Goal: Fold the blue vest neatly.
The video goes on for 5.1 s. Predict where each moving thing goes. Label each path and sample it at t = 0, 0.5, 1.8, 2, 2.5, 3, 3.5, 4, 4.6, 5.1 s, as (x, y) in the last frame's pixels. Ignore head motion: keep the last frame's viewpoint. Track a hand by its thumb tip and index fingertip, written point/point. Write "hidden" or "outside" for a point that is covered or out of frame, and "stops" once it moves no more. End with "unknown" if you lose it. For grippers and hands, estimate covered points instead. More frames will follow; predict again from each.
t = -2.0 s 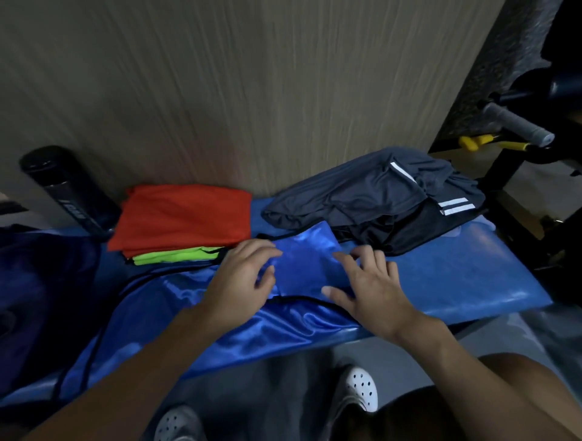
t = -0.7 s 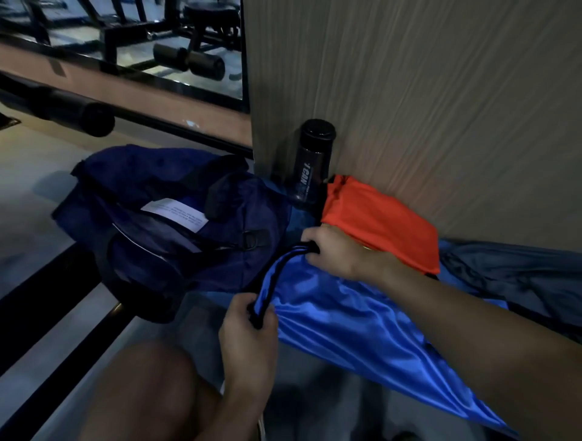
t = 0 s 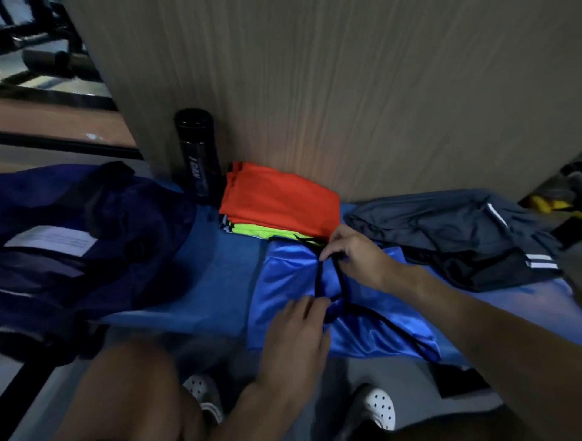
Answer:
blue satin vest: (341, 305) (356, 311) (438, 271) (428, 273) (407, 275) (401, 295) (397, 302) (379, 319) (380, 320) (383, 315)
left hand: (332, 332)/(330, 305) (354, 292)/(354, 289) (448, 202)/(452, 203) (401, 217)/(413, 215) (367, 250)/(384, 233) (378, 288)/(374, 263) (379, 299)/(382, 270) (354, 296)/(346, 271) (366, 324)/(349, 267) (359, 316)/(353, 257)
right hand: (344, 259)/(320, 258) (369, 264)/(356, 251) (502, 273)/(509, 271) (463, 298)/(466, 288) (406, 297)/(403, 290) (410, 336)/(406, 304) (398, 316)/(409, 297) (404, 304)/(405, 282) (401, 307)/(433, 265) (411, 300)/(428, 265)

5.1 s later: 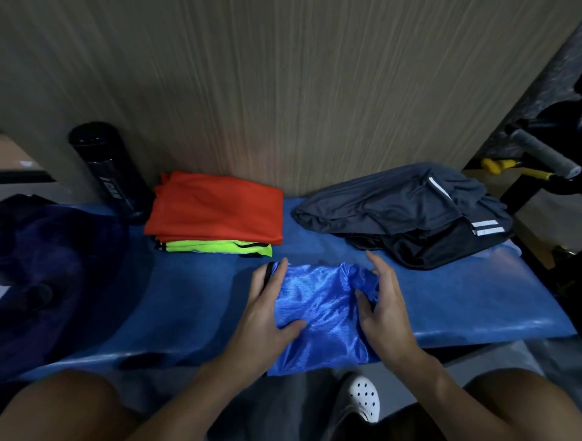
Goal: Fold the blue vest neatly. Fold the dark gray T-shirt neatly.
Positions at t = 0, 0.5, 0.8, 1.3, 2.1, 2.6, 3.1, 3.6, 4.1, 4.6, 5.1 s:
blue satin vest: (323, 316) (229, 202) (207, 195) (202, 197) (210, 207) stops
dark gray T-shirt with white stripes: (400, 202) (400, 202) (400, 202) (400, 202) (400, 202) (414, 188) (480, 234) (405, 271) (334, 317) (322, 316) (376, 355)
left hand: (305, 319)/(287, 260) (215, 200)/(208, 154) (190, 188)/(192, 166) (204, 207)/(195, 188) (330, 225)/(337, 204) (369, 227)/(368, 195) (439, 222)/(447, 214) (503, 47)/(528, 53) (467, 133)/(470, 168) (564, 55)/(541, 99) outside/(467, 144)
right hand: (359, 291)/(366, 254) (287, 194)/(304, 149) (247, 194)/(260, 158) (224, 208)/(230, 187) (361, 232)/(366, 217) (390, 203)/(379, 191) (563, 139)/(581, 114) outside outside (458, 229)/(427, 168) (494, 125)/(497, 121)

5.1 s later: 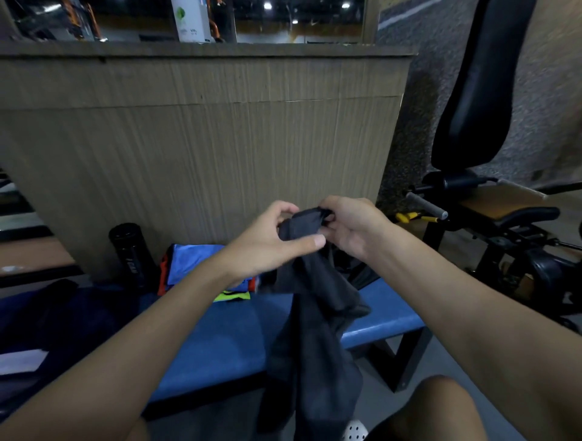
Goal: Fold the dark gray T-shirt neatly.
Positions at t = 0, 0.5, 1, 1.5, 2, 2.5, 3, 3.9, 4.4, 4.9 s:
dark gray T-shirt with white stripes: (314, 327) (304, 317) (308, 318) (302, 307) (304, 325) (278, 322) (283, 330) (290, 322) (301, 329) (294, 320)
left hand: (324, 240)/(306, 216) (299, 197)/(279, 183) (311, 218)/(300, 186) (275, 183)/(281, 182) (285, 217)/(289, 226) (281, 223)/(283, 232) (230, 193)/(246, 204) (239, 219)/(238, 230) (242, 218)/(231, 238) (234, 204)/(214, 230)
right hand: (316, 209)/(315, 208) (301, 206)/(315, 209) (309, 204)/(308, 214) (312, 235)/(317, 242) (300, 229)/(302, 228) (298, 243)/(301, 248) (324, 233)/(332, 242) (359, 217)/(357, 237) (365, 224)/(375, 241) (370, 200)/(385, 229)

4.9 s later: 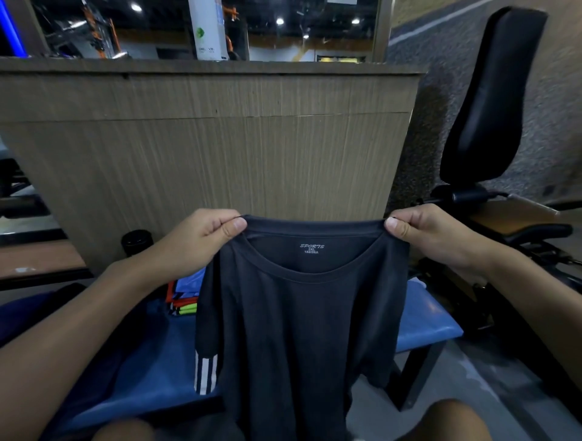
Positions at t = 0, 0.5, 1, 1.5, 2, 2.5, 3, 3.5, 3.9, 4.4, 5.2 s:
dark gray T-shirt with white stripes: (300, 332) (317, 322) (314, 337) (309, 333) (308, 329) (319, 331) (328, 310) (319, 295) (304, 264) (326, 301) (326, 304)
left hand: (247, 217)/(226, 241) (261, 205)/(236, 237) (313, 211)/(292, 236) (316, 230)/(305, 248) (300, 234)/(311, 222) (306, 257)/(306, 258) (300, 294)/(299, 275) (276, 243)/(276, 232) (305, 187)/(309, 178) (353, 268)/(351, 255) (257, 371)/(254, 371)
right hand: (379, 216)/(394, 245) (377, 213)/(389, 232) (318, 230)/(325, 238) (319, 237)/(319, 238) (327, 244)/(305, 215) (328, 220)/(335, 224) (338, 193)/(344, 199) (401, 198)/(397, 207) (398, 214)/(394, 218) (373, 273)/(386, 259) (296, 373)/(286, 350)

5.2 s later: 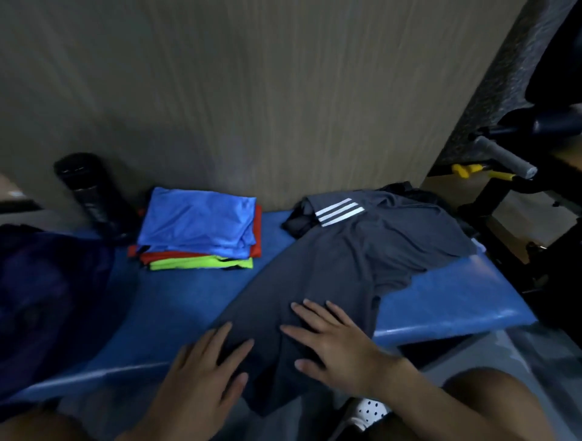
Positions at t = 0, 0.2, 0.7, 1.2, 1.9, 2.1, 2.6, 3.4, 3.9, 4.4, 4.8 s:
dark gray T-shirt with white stripes: (346, 273) (330, 272) (304, 277) (292, 285) (312, 285) (309, 285) (283, 282) (303, 272) (313, 268) (284, 290) (317, 277)
left hand: (242, 363)/(242, 351) (221, 350)/(224, 327) (178, 334)/(148, 307) (183, 337)/(169, 315) (206, 375)/(203, 348) (194, 342)/(191, 341) (131, 276)/(136, 269) (172, 321)/(132, 289) (182, 311)/(174, 282) (137, 246)/(165, 233) (154, 337)/(169, 339)
right hand: (297, 365)/(286, 329) (276, 361)/(272, 324) (230, 334)/(237, 296) (190, 319)/(182, 295) (255, 341)/(246, 332) (254, 328)/(254, 321) (225, 274)/(221, 272) (217, 306)/(223, 301) (234, 286)/(233, 290) (252, 245)/(245, 254) (229, 306)/(218, 304)

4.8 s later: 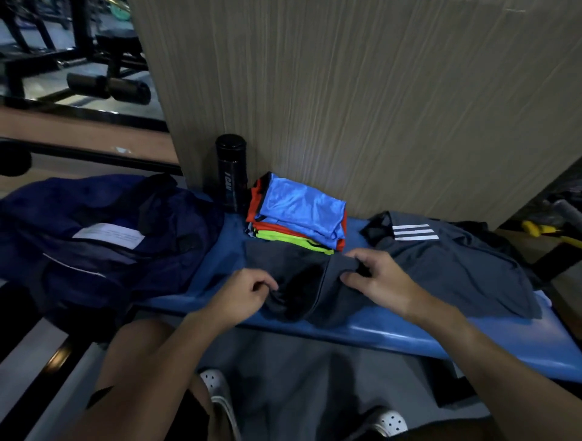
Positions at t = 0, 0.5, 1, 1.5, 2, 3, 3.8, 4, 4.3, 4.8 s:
dark gray T-shirt with white stripes: (418, 273) (393, 265) (383, 275) (387, 278) (382, 278) (405, 280) (373, 294) (378, 306) (379, 307) (370, 297)
left hand: (264, 286)/(278, 290) (268, 292)/(267, 265) (268, 288)/(249, 255) (254, 292)/(264, 251) (253, 261)/(263, 248) (269, 274)/(262, 248) (264, 256)/(266, 253) (266, 272)/(271, 272) (267, 272)/(270, 275) (256, 255)/(254, 260)
right hand: (342, 276)/(336, 271) (311, 268)/(293, 259) (334, 290)/(326, 274) (349, 301)/(359, 314) (319, 271)/(321, 242) (351, 272)/(353, 263) (370, 265)/(367, 261) (368, 279)/(365, 279) (365, 281)/(363, 279) (359, 258)/(364, 260)

